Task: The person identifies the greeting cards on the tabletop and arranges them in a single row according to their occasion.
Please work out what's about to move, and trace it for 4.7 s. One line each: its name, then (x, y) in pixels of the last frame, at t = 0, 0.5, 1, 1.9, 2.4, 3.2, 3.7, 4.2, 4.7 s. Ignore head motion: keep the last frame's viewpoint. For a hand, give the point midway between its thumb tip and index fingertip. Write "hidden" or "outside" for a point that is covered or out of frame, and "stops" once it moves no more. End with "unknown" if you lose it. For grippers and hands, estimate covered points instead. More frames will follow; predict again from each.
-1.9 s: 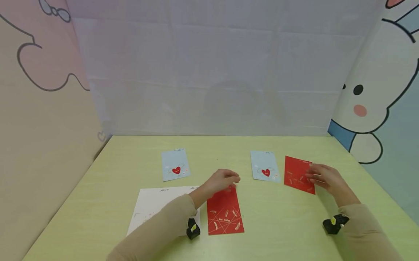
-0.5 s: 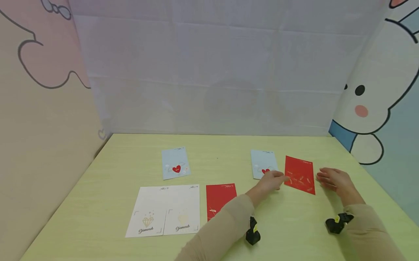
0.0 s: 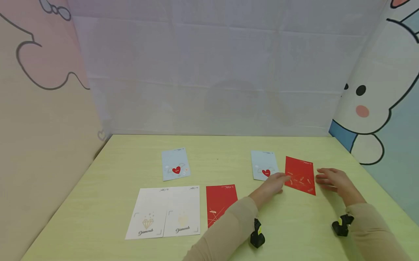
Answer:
red greeting card with gold wheat pattern: (301, 175) (299, 177) (298, 178) (301, 179) (295, 180) (283, 183) (272, 185) (264, 190) (262, 196)
left hand: (289, 176) (289, 177) (290, 181) (292, 181) (283, 182) (269, 185) (255, 182) (248, 185) (244, 194)

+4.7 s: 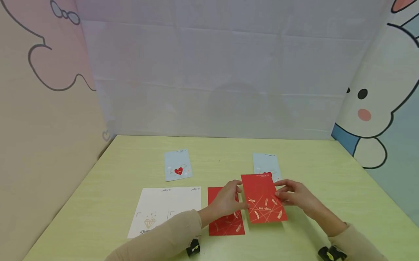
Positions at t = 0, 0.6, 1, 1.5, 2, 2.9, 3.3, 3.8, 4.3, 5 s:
red greeting card with gold wheat pattern: (263, 197) (259, 205) (258, 208) stops
left hand: (245, 195) (241, 202) (241, 203) (239, 203) (240, 204) (240, 203) (244, 196) (245, 177) (241, 170) (248, 168)
right hand: (274, 189) (270, 197) (269, 200) (267, 201) (268, 201) (268, 199) (277, 186) (290, 172) (297, 166) (292, 164)

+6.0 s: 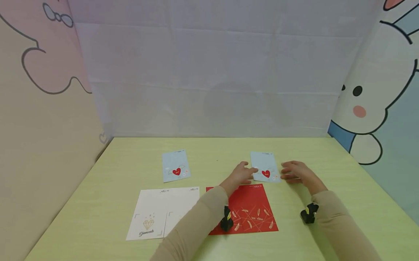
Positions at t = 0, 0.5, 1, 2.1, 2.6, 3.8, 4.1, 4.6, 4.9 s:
light blue greeting card with red heart: (265, 167) (266, 167) (265, 167) (270, 169) (273, 170) (287, 176) (292, 180) (297, 189) (299, 195)
left hand: (252, 166) (254, 168) (257, 168) (260, 170) (261, 171) (273, 175) (277, 178) (281, 187) (283, 193)
right hand: (282, 165) (282, 166) (281, 167) (281, 168) (283, 169) (298, 173) (301, 175) (305, 180) (307, 185)

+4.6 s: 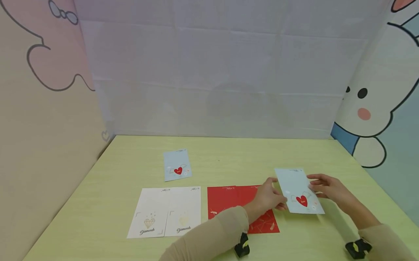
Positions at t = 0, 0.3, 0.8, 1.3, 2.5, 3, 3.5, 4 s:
light blue greeting card with red heart: (299, 191) (301, 197) (304, 205) (303, 208) (299, 210) (294, 209) stops
left hand: (283, 189) (285, 195) (291, 204) (289, 208) (284, 209) (290, 195) (265, 183) (214, 170)
right hand: (307, 181) (309, 187) (311, 195) (309, 197) (307, 198) (308, 196) (309, 187) (305, 181)

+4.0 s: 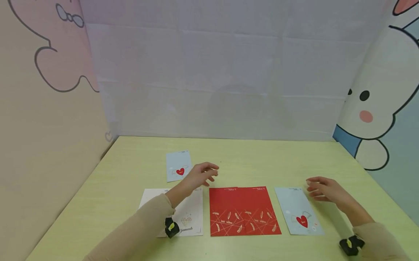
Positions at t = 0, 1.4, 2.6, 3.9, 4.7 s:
light blue greeting card with red heart: (179, 166) (179, 166) (179, 166) (181, 164) (194, 161)
left hand: (216, 170) (159, 163) (160, 165) (168, 164) (180, 162)
right hand: (307, 182) (257, 156) (199, 159) (196, 163) (206, 161)

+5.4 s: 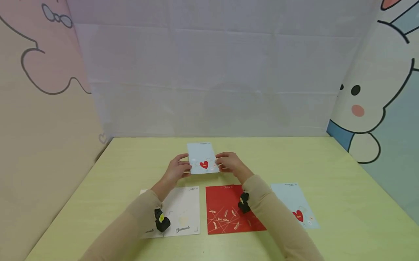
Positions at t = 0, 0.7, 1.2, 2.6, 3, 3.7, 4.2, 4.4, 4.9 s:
light blue greeting card with red heart: (203, 158) (217, 159) (229, 160) (261, 168) (271, 171) (296, 182) (311, 186) (315, 188) (321, 190)
left hand: (189, 160) (202, 160) (215, 160) (247, 166) (256, 169) (282, 179) (298, 186) (302, 187) (308, 194)
right hand: (214, 159) (229, 161) (241, 163) (273, 172) (282, 173) (305, 177) (321, 181) (326, 182) (333, 186)

